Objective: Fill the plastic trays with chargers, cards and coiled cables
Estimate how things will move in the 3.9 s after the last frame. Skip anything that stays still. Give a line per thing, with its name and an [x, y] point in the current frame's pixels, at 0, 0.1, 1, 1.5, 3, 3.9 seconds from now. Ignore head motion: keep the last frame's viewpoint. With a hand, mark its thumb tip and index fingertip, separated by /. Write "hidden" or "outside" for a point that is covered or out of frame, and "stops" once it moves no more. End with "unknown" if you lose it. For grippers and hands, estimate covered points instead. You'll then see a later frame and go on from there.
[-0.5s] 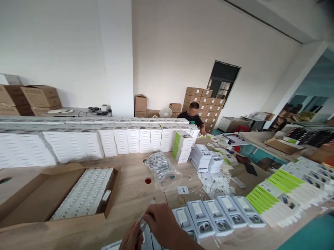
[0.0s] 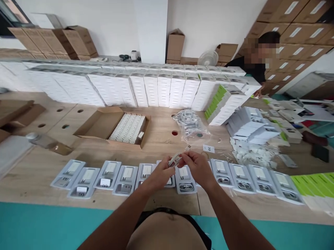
coiled white cable: [176, 160] [177, 160] [172, 163] [171, 162] [165, 178] [166, 178]
left hand: [175, 169]/[177, 163] [175, 171]/[177, 164] [173, 166]/[173, 168] [169, 164]/[172, 167] [158, 180]/[162, 179] [162, 183]/[164, 184]
right hand: [182, 153]/[180, 158] [182, 156]/[179, 160] [182, 161]/[178, 161] [177, 159]/[176, 163] [171, 181]/[168, 181] [166, 184]/[167, 184]

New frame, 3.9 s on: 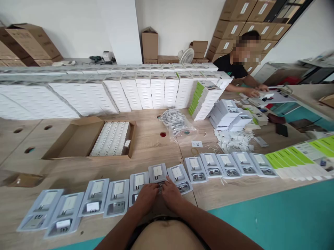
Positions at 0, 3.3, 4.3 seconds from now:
coiled white cable: hidden [164, 162] [154, 167]
left hand: [157, 194]/[159, 194] [148, 179]/[149, 171] [155, 173]/[155, 174]
right hand: [162, 192]/[162, 192] [168, 167]/[168, 172] [167, 167]/[167, 170]

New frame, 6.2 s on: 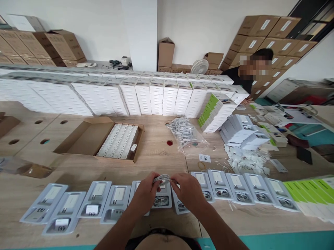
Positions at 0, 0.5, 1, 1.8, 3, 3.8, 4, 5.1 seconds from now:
coiled white cable: [163, 179] [163, 181] [161, 183] [165, 194] [141, 211] stops
coiled white cable: hidden hidden hidden hidden hidden [186, 145] [195, 155] [147, 211]
left hand: [161, 180]/[162, 182] [161, 186]/[167, 177] [161, 190]/[166, 187] [148, 199]/[149, 189] [128, 229]/[139, 214] unknown
right hand: [173, 181]/[171, 183] [166, 178]/[166, 182] [164, 181]/[164, 183] [169, 194]/[170, 193] [149, 216]/[144, 208] [190, 144]/[188, 143] [193, 152]/[192, 152] [156, 212]/[160, 220]

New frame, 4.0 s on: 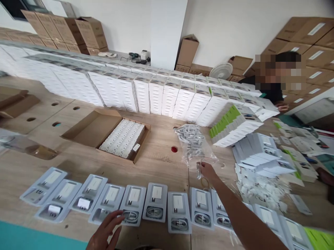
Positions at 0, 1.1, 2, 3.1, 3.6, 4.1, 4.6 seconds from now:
coiled white cable: [199, 170] [137, 226] [124, 235] [131, 223] [124, 229] [119, 248] [106, 232]
left hand: [120, 231]/[124, 218] [126, 236]/[124, 246] [124, 221]/[130, 236] [125, 224]/[133, 215] [125, 229]/[132, 222] outside/[122, 235] [99, 216]/[100, 219]
right hand: [199, 166]/[197, 165] [146, 232]/[148, 242] [129, 229]/[125, 235] [142, 221]/[141, 225] [128, 226]/[130, 228] [124, 245]/[128, 245] [112, 239]/[112, 238]

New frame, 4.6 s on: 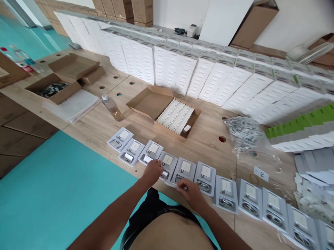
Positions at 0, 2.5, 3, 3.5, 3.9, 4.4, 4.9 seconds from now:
coiled white cable: [170, 182] [160, 171] stops
coiled white cable: hidden [269, 162] [230, 195] [155, 168] [150, 163] [148, 152] [143, 151]
right hand: [179, 188]/[178, 188] [269, 164]/[265, 162] [220, 190]/[217, 188] [163, 170]/[161, 174] [157, 162]/[156, 165] [153, 157]/[158, 149] [153, 155]/[152, 156]

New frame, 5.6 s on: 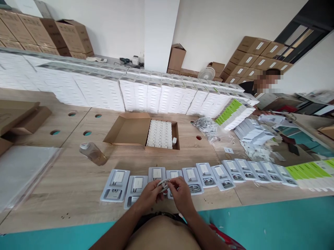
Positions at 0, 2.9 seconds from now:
coiled white cable: [163, 185] [187, 169]
left hand: [164, 185]/[166, 190] [203, 168]/[203, 171]
right hand: [169, 183]/[169, 183] [223, 152]/[224, 158]

